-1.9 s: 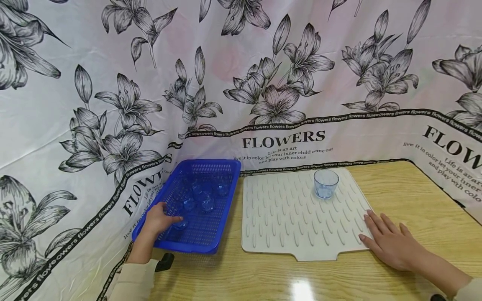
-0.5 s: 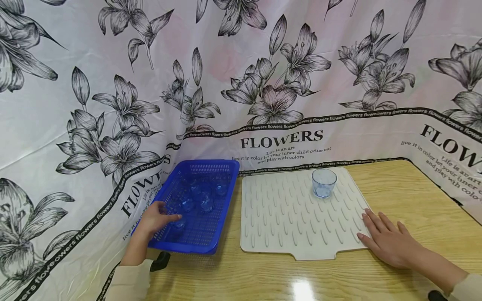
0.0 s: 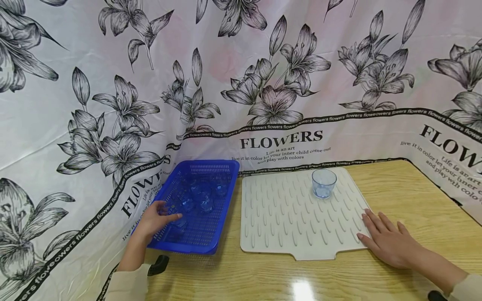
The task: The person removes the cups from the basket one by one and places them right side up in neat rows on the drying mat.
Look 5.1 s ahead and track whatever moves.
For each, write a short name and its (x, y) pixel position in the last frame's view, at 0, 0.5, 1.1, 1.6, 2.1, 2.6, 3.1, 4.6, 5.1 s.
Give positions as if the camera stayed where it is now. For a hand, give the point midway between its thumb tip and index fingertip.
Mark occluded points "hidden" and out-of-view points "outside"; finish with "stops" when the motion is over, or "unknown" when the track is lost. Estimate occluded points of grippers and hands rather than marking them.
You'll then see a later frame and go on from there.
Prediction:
clear blue glass cup: (173, 215) (174, 209) (175, 202) (180, 200) (188, 198) (200, 195) (209, 193) (229, 192) (236, 192)
left hand: (178, 208) (177, 201) (181, 195) (185, 193) (194, 189) (204, 186) (213, 184) (235, 184) (240, 185)

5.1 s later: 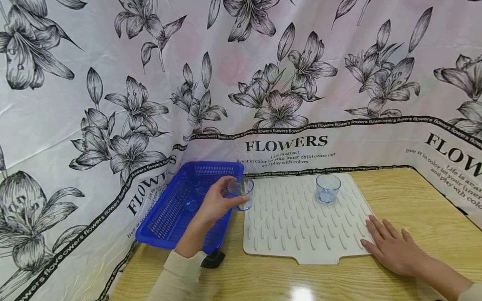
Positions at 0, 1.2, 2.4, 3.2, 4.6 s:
clear blue glass cup: (241, 193) (259, 196) (281, 196) (298, 199) (335, 211)
left hand: (246, 186) (264, 189) (285, 190) (302, 194) (338, 206)

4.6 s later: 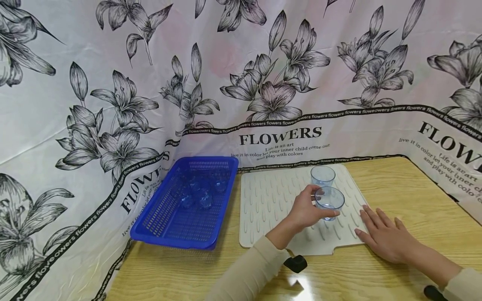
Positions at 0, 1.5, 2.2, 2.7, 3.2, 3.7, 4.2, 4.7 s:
clear blue glass cup: (329, 203) (340, 205) stops
left hand: (333, 198) (344, 200) (344, 199) (345, 199) (340, 198) (331, 196) (329, 199) (316, 199)

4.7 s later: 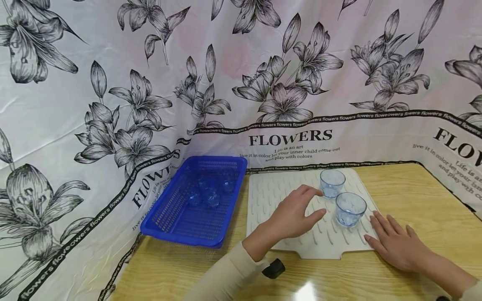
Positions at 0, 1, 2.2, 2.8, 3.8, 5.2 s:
left hand: (326, 201) (274, 190) (216, 189) (194, 178) (192, 183) (195, 189)

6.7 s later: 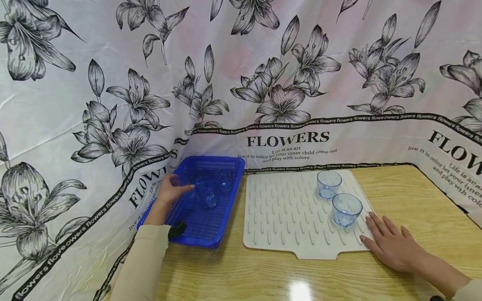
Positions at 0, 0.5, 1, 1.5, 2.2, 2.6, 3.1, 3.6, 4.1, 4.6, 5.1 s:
clear blue glass cup: (187, 188) (185, 182) (185, 178) (191, 177) (204, 177) (211, 179) (220, 179) (228, 179) (239, 179) (248, 178) (254, 179)
left hand: (189, 180) (189, 174) (188, 171) (196, 170) (211, 171) (216, 173) (224, 172) (234, 172) (244, 172) (254, 172) (260, 173)

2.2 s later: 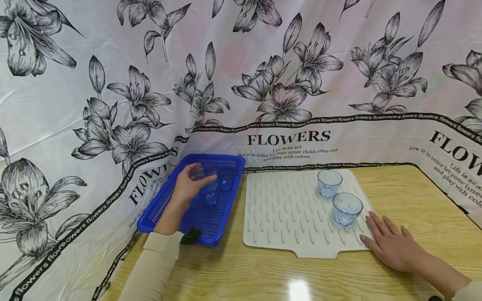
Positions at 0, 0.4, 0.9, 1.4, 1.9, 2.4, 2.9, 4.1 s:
clear blue glass cup: (205, 176) (211, 177) (220, 177) (229, 177) (240, 177) (249, 177) (255, 178) (277, 180)
left hand: (211, 170) (216, 171) (225, 170) (234, 171) (245, 171) (254, 171) (261, 172) (282, 174)

